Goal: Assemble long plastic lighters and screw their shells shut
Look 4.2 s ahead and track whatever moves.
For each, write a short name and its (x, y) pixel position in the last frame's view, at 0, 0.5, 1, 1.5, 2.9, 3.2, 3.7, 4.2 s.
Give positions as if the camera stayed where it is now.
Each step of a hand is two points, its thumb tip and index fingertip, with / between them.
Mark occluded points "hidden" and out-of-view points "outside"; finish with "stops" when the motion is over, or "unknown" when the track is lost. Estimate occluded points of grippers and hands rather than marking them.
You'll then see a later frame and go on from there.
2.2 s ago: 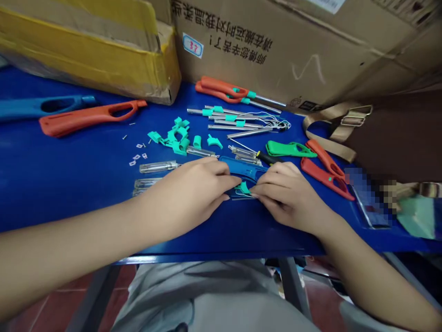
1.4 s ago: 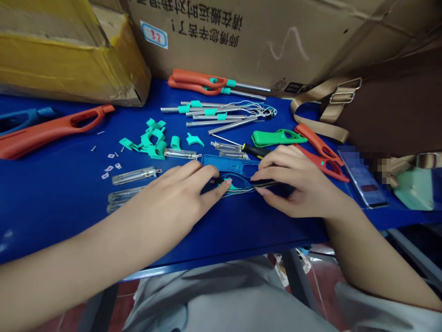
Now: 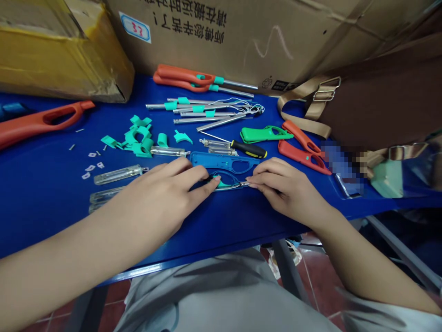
left hand: (191, 197)/(219, 184) (190, 196)/(217, 183) (192, 197)/(217, 183) (200, 192)/(210, 184) (216, 193)/(222, 192) (217, 190)/(221, 190) (218, 191)/(220, 186) (218, 192)/(220, 191)
right hand: (256, 184)/(247, 188) (256, 184)/(247, 188) (257, 184)/(247, 189) (236, 194)/(230, 186) (247, 192)/(242, 190) (233, 192)/(229, 187) (236, 187)/(231, 187) (231, 181)/(228, 191)

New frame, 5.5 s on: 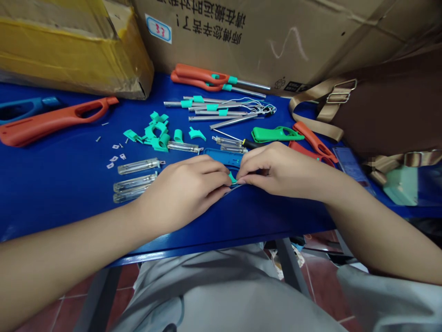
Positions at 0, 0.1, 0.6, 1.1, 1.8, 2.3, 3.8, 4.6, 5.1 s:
left hand: (229, 189)/(229, 188) (229, 187)/(230, 188) (229, 189)/(229, 189) (228, 190)/(228, 191) (227, 188)/(235, 186) (230, 191)/(236, 188) (228, 189)/(231, 190) (220, 190)/(232, 179) (227, 191)/(226, 194)
right hand: (245, 179)/(240, 188) (244, 178)/(240, 188) (244, 177)/(241, 189) (244, 180)/(241, 191) (255, 181)/(251, 181) (248, 181)/(245, 186) (245, 187)/(241, 190) (239, 185)/(231, 191) (237, 190)/(235, 191)

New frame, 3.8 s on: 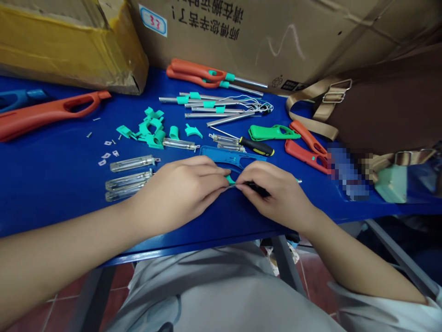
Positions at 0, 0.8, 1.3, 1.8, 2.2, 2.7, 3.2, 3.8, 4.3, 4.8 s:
blue lighter shell half with teal trigger and metal tube: (231, 178) (222, 181) (224, 182) (229, 180) (229, 179) (228, 180) (225, 184) (218, 185) (208, 180) (205, 180)
left hand: (225, 187)/(227, 188) (217, 188)/(229, 177) (224, 189)/(222, 192) (223, 188)/(223, 193) (224, 189)/(224, 192) (226, 189)/(226, 192) (219, 181)/(227, 182) (207, 165)/(215, 163) (175, 127)/(179, 131) (185, 149)/(186, 143)
right hand: (242, 186)/(237, 188) (235, 183)/(228, 189) (233, 188)/(232, 189) (246, 188)/(242, 186) (245, 190)/(238, 188) (242, 183)/(238, 191) (239, 185)/(238, 191) (229, 186)/(236, 188) (229, 186)/(240, 191) (221, 190)/(221, 192)

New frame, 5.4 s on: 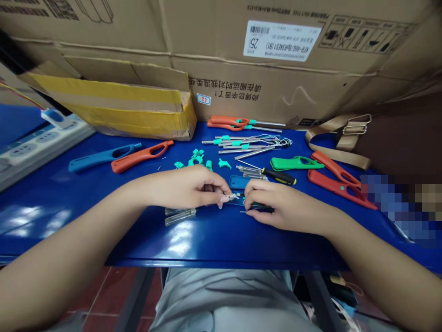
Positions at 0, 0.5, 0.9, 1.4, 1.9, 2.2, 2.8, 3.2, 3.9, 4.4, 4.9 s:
blue lighter shell half with teal trigger and metal tube: (236, 203) (243, 202) (243, 199) (246, 201) stops
clear plastic lighter fuel tank: (222, 196) (225, 198) (229, 193) (233, 204) (236, 202) stops
left hand: (226, 201)/(232, 203) (236, 197)/(232, 211) (235, 189)/(232, 204) (238, 205)/(240, 212) (241, 203)/(238, 215) (240, 203)/(237, 215) (241, 204)/(238, 217) (242, 201)/(237, 216) (244, 206)/(241, 220) (240, 199)/(236, 215) (241, 201)/(237, 216)
right hand: (253, 213)/(249, 215) (252, 212)/(247, 214) (251, 208)/(252, 210) (252, 213)/(252, 208) (249, 211)/(251, 213) (249, 210)/(252, 212) (250, 209)/(251, 211) (250, 209)/(250, 211) (250, 210)/(251, 213) (251, 204)/(249, 207) (249, 204)/(247, 208)

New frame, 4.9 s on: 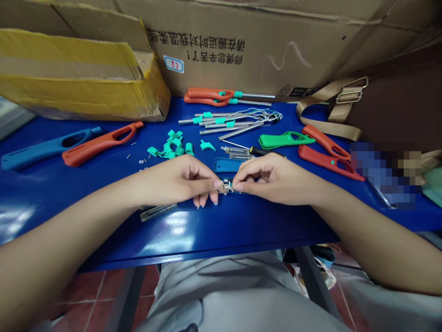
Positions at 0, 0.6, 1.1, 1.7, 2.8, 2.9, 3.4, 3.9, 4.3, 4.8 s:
clear plastic lighter fuel tank: (220, 187) (221, 189) (219, 185) (220, 189) (220, 185) (217, 186) (206, 180) (211, 183) (214, 184) (216, 185)
left hand: (226, 186)/(222, 203) (227, 190)/(223, 206) (225, 185)/(219, 202) (225, 189)/(224, 204) (223, 188)/(224, 196) (218, 189)/(224, 187) (209, 184)/(215, 180) (221, 188)/(222, 183) (212, 185)/(220, 185) (210, 185)/(219, 190)
right hand: (235, 189)/(233, 193) (236, 191)/(233, 196) (236, 189)/(231, 192) (236, 192)/(232, 196) (233, 184)/(231, 190) (235, 181)/(231, 184) (234, 180)/(226, 180) (231, 182)/(227, 180) (231, 193)/(230, 182) (233, 191)/(230, 183)

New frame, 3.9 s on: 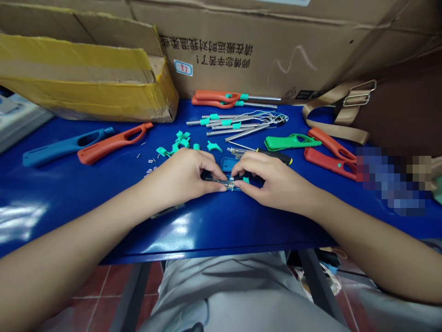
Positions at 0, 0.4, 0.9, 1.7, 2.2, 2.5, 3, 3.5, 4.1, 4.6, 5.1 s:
clear plastic lighter fuel tank: (218, 183) (221, 184) (223, 185) (222, 188) (227, 189) stops
left hand: (227, 188)/(229, 183) (219, 185)/(226, 185) (217, 185)/(226, 190) (215, 189)/(219, 193) (221, 190)/(228, 191) (223, 192)/(227, 194) (222, 193)/(228, 194) (224, 192)/(230, 195) (223, 192)/(227, 193) (228, 195)/(229, 193) (228, 194)/(229, 194)
right hand: (237, 182)/(234, 180) (237, 193)/(237, 182) (239, 191)/(236, 183) (240, 180)/(237, 182) (241, 187)/(236, 184) (240, 184)/(236, 184) (240, 187)/(237, 186) (245, 186)/(238, 187) (249, 187)/(239, 186) (250, 190)/(241, 190) (250, 188)/(242, 196)

